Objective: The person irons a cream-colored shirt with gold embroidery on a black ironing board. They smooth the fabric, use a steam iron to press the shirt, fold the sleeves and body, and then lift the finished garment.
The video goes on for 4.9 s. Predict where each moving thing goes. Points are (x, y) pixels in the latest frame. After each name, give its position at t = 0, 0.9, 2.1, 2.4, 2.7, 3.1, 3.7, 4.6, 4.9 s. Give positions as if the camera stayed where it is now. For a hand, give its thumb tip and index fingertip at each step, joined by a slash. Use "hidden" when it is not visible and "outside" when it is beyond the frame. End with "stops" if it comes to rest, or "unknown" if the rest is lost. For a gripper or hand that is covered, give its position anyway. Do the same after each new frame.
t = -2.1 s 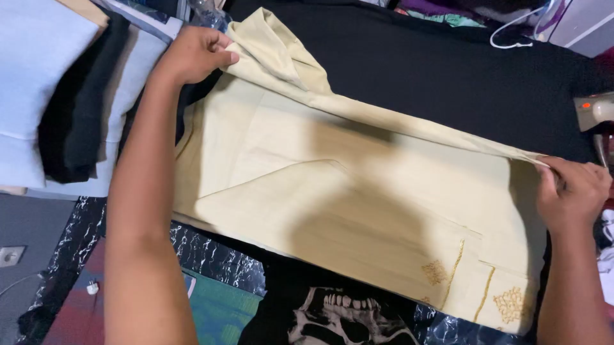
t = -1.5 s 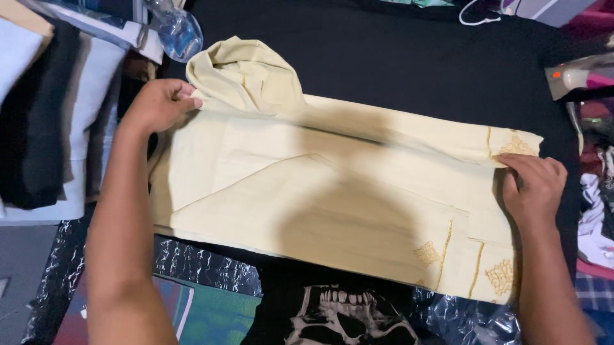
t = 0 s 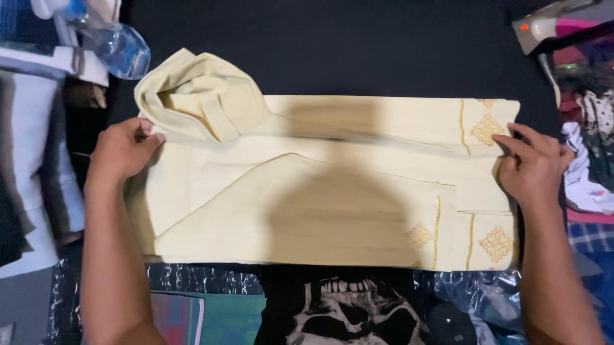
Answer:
cream shirt with gold embroidery: (326, 177) (323, 189) (311, 191) (303, 192) (308, 190) (313, 182) (318, 180) stops
left hand: (160, 137)/(154, 136) (155, 152)/(150, 144) (135, 157)/(155, 146) (101, 135)/(111, 118) (141, 138)/(147, 121) (160, 151)/(160, 133) (159, 133)/(163, 128) (175, 138)/(167, 131) (177, 140)/(170, 131)
right hand: (517, 161)/(496, 140) (203, 145)/(204, 137) (277, 307)/(260, 295) (271, 325)/(255, 310) (274, 327)/(259, 311) (327, 263)/(305, 236) (412, 184)/(403, 183) (415, 164)/(411, 161) (416, 142)/(416, 143)

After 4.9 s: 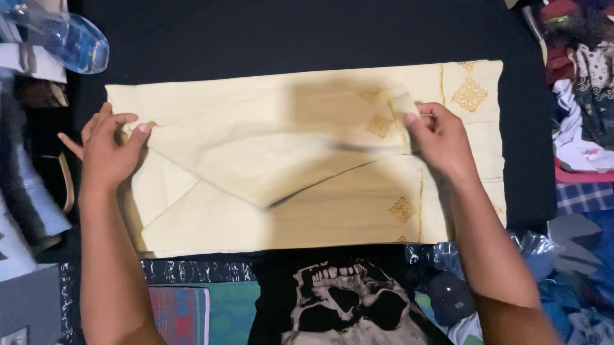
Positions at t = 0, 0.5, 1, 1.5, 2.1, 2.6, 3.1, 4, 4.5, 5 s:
cream shirt with gold embroidery: (305, 163) (296, 167) (303, 166) (300, 166) (291, 169) stops
steam iron with black handle: (503, 7) (503, 7) (503, 7) (503, 7) (503, 7) (503, 7) (503, 7) outside (514, 73) (491, 83)
left hand: (145, 129)/(136, 119) (152, 133)/(136, 123) (153, 126)/(134, 120) (131, 125)/(136, 122) (203, 97)/(173, 70) (197, 101)/(155, 72) (225, 86)/(181, 56) (290, 78)/(266, 44) (281, 78)/(258, 48) (236, 72)/(201, 42)
right hand: (408, 115)/(407, 115) (427, 139)/(428, 146) (420, 125)/(429, 137) (420, 126)/(430, 132) (443, 101)/(470, 70) (447, 104)/(477, 72) (545, 59)/(596, 37) outside (450, 91)/(483, 82) (437, 102)/(461, 92)

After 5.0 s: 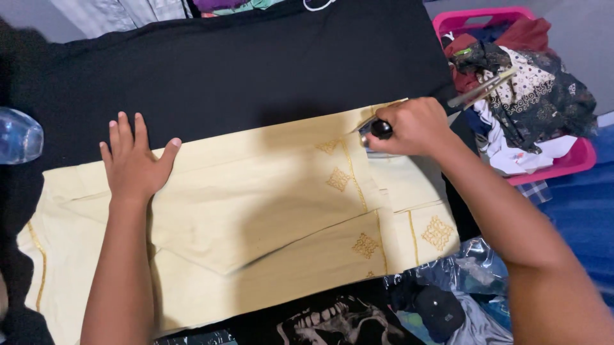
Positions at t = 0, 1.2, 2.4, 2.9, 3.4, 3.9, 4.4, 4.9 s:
steam iron with black handle: (393, 134) (378, 122) (298, 137) (271, 142) (242, 146) (227, 154) (206, 150) (185, 152)
left hand: (176, 139)/(136, 115) (126, 144)/(94, 117) (107, 147)/(78, 119) (107, 147)/(75, 119) (107, 146)/(76, 122) (75, 136)/(68, 119) (6, 134)/(34, 117) outside/(13, 124)
right hand: (369, 136)/(387, 124) (371, 116)/(397, 109) (306, 127)/(329, 118) (276, 135)/(303, 123) (244, 140)/(268, 124) (226, 143)/(253, 127) (196, 141)/(223, 124) (175, 139)/(203, 125)

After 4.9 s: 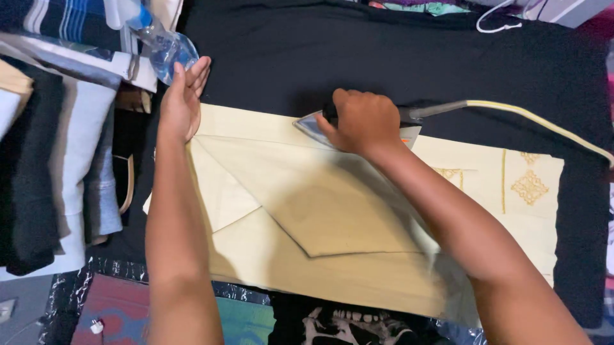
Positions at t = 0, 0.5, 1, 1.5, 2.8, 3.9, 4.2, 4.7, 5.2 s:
steam iron with black handle: (350, 128) (321, 125) (293, 115) (270, 111) (323, 123) (509, 158) (555, 165) (603, 190) outside
left hand: (177, 67)/(205, 60) (168, 66)/(201, 56) (164, 68)/(198, 57) (157, 66)/(194, 54) (226, 98)/(215, 72) (341, 131)/(334, 98) (344, 132)/(336, 99) (371, 126)/(359, 90) (381, 126)/(369, 92)
right hand: (319, 115)/(346, 111) (291, 119)/(316, 112) (265, 109)/(290, 102) (238, 108)/(262, 97) (293, 118)/(315, 103) (452, 141)/(477, 133) (491, 147)/(521, 144) (517, 178)/(545, 173) (563, 141)/(589, 145)

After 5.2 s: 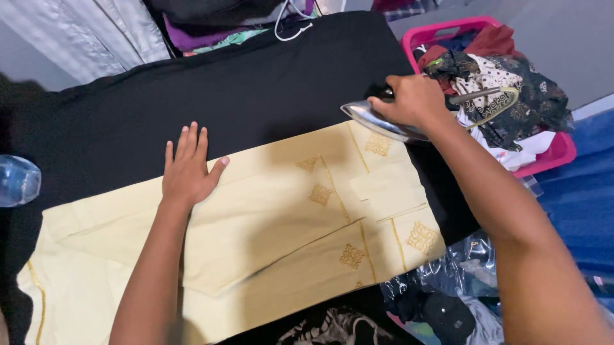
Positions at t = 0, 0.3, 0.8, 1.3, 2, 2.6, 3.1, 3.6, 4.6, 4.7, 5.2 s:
cream shirt with gold embroidery: (235, 241) (235, 241) (235, 241) (235, 241) (241, 241) (242, 234) (237, 234) (235, 205) (225, 208) stops
steam iron with black handle: (391, 117) (412, 62) (405, 24) (401, 38) (394, 56) stops
left hand: (228, 158)/(205, 132) (226, 155)/(203, 127) (223, 155)/(200, 128) (222, 154)/(199, 125) (90, 203)/(83, 190) (77, 207)/(71, 202) (73, 195)/(64, 194) (66, 166)/(59, 165) (222, 212)/(182, 178) (222, 211)/(183, 177) (275, 218)/(253, 180)
right hand: (373, 103)/(393, 96) (421, 26)/(427, 43) (436, 12)/(430, 29) (423, 38)/(428, 34) (362, 121)/(355, 110) (328, 127)/(331, 121) (331, 119)/(333, 118) (326, 93)/(328, 92) (280, 171)/(280, 135) (282, 171)/(283, 134) (385, 202)/(405, 169)

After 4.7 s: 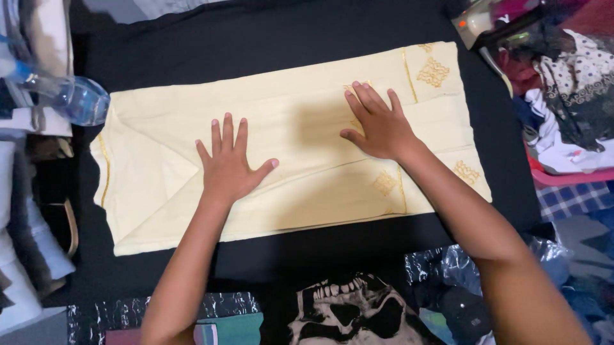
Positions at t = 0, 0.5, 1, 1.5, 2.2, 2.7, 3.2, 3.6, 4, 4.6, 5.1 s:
cream shirt with gold embroidery: (291, 150) (291, 150) (299, 151) (294, 152) (288, 150) (286, 148) (251, 154) (241, 155) (239, 155) (240, 157) (234, 152)
left hand: (276, 161)/(244, 123) (327, 177)/(311, 136) (355, 187)/(345, 148) (394, 122)/(403, 112) (409, 45)/(420, 45) (373, 40)/(389, 34) (330, 58)/(336, 50) (304, 50)/(325, 50) (294, 57)/(319, 51) (276, 66)/(301, 41) (302, 76)/(292, 53)
right hand: (341, 132)/(348, 94) (446, 183)/(476, 151) (449, 195)/(480, 179) (441, 198)/(460, 194) (445, 195)/(455, 198) (425, 209)/(434, 210) (367, 216)/(365, 212) (345, 216)/(347, 211) (336, 214)/(334, 189) (322, 230)/(327, 219) (352, 186)/(373, 146)

